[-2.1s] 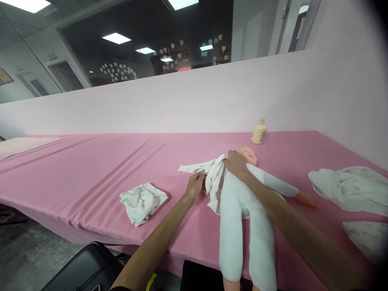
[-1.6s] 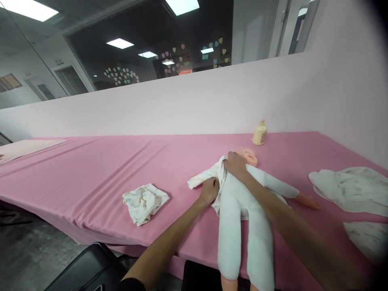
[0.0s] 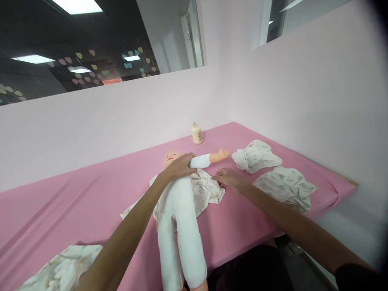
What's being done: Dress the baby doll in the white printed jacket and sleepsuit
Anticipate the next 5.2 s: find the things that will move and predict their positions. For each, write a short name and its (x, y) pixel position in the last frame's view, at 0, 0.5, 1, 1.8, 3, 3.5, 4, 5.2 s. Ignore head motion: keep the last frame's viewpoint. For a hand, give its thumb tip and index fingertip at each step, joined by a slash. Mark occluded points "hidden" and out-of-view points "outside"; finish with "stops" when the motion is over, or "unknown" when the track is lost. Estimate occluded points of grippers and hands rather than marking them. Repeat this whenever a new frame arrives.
baby doll with white cloth body: (177, 198) (172, 203) (173, 204) (175, 205) (179, 205) (178, 206) (180, 207) (184, 206)
white printed baby jacket: (206, 187) (203, 181) (206, 182) (206, 185) (204, 189) (207, 186) (213, 182) (211, 186)
right hand: (217, 175)/(220, 174) (224, 160)/(224, 157) (231, 175)/(222, 168) (219, 170)/(218, 168) (204, 169)/(204, 167) (204, 166)/(207, 168) (215, 160)/(217, 162) (208, 167)/(204, 164)

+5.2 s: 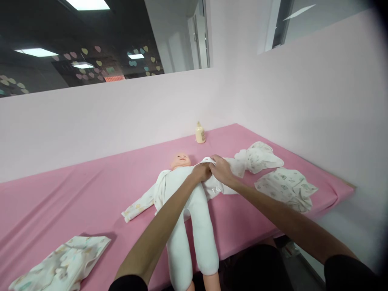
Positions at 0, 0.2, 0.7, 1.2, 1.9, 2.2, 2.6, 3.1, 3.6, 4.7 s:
white printed baby jacket: (214, 184) (214, 182) (208, 180) (200, 181) (174, 198) (176, 199) stops
left hand: (209, 171)/(211, 171) (211, 175)/(211, 172) (161, 197)/(155, 195) (164, 211)/(165, 205) (173, 176)/(169, 179) (169, 173)/(169, 178) (170, 168)/(173, 173) (170, 168)/(173, 173) (177, 169)/(179, 171) (176, 173)/(179, 178)
right hand: (213, 165)/(209, 162) (218, 177)/(216, 166) (215, 190)/(212, 190) (205, 205)/(209, 211) (190, 166)/(195, 166) (184, 169)/(185, 167) (189, 168)/(192, 170) (186, 163)/(192, 166) (179, 167)/(181, 171) (176, 174)/(172, 171)

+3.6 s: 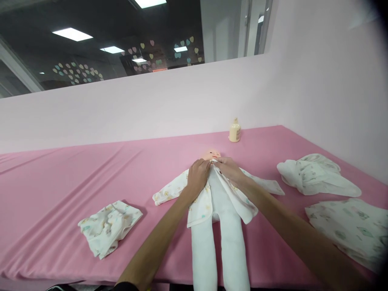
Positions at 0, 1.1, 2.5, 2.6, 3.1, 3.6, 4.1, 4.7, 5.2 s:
right hand: (213, 163)/(214, 168) (208, 170)/(204, 165) (219, 169)/(225, 171) (219, 167)/(224, 170) (218, 171)/(217, 171) unknown

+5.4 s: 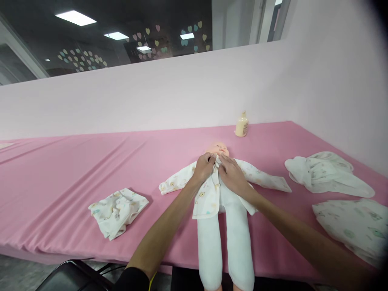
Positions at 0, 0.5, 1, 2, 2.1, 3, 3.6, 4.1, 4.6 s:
white printed baby jacket: (211, 187) (212, 185) (220, 171) (218, 176) (218, 177) (218, 182) stops
left hand: (216, 155)/(215, 162) (217, 161)/(215, 163) (209, 176)/(213, 174) (216, 168)/(217, 173) (217, 168)/(219, 173) (218, 169)/(220, 176) (218, 166)/(219, 173) (222, 168)/(222, 173) (218, 168)/(219, 176)
right hand: (222, 166)/(216, 156) (225, 169)/(221, 158) (229, 170)/(227, 172) (227, 170)/(227, 177) (227, 169)/(226, 177) (223, 182)/(217, 167) (228, 181)/(216, 166) (228, 185)/(223, 164) (228, 185)/(222, 164)

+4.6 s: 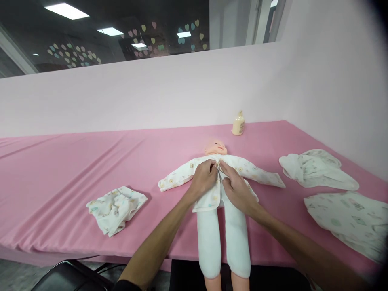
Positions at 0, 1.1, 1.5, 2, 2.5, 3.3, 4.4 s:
white printed baby jacket: (217, 179) (216, 180) (217, 178) (220, 171) stops
left hand: (216, 164)/(218, 172) (216, 162)/(218, 169) (217, 164)/(217, 166) (210, 193)/(216, 192) (210, 191)/(214, 190) (217, 179)/(218, 176) (220, 184)/(221, 187)
right hand: (226, 180)/(220, 161) (223, 180)/(217, 164) (226, 181)/(223, 166) (233, 190)/(231, 189) (236, 193)/(234, 192) (237, 184)/(226, 180) (230, 188)/(222, 179)

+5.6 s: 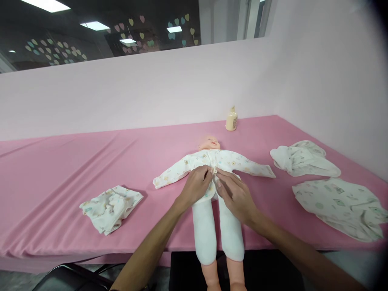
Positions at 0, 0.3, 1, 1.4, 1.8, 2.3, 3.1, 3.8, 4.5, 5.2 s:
white printed baby jacket: (213, 163) (213, 163) (214, 168) (215, 171) (214, 169) (215, 160) (212, 163) stops
white printed baby pants: (112, 208) (112, 208) (112, 208) (112, 208) (112, 208) (112, 208) (112, 208) (111, 203) (174, 216) (203, 180)
left hand: (211, 170)/(207, 181) (212, 169)/(210, 180) (210, 177)/(207, 185) (192, 202)/(197, 194) (185, 178)/(190, 175) (196, 158)/(193, 165) (184, 182)/(188, 182) (115, 218)/(111, 212) (160, 180)/(163, 173) (202, 196)/(184, 162)
right hand: (221, 184)/(213, 172) (219, 186)/(213, 171) (231, 192)/(226, 176) (243, 194)/(237, 190) (240, 200)/(228, 184) (236, 158)/(234, 163) (240, 173)/(243, 179) (249, 207)/(240, 198) (183, 225)/(186, 185) (208, 151)/(201, 161)

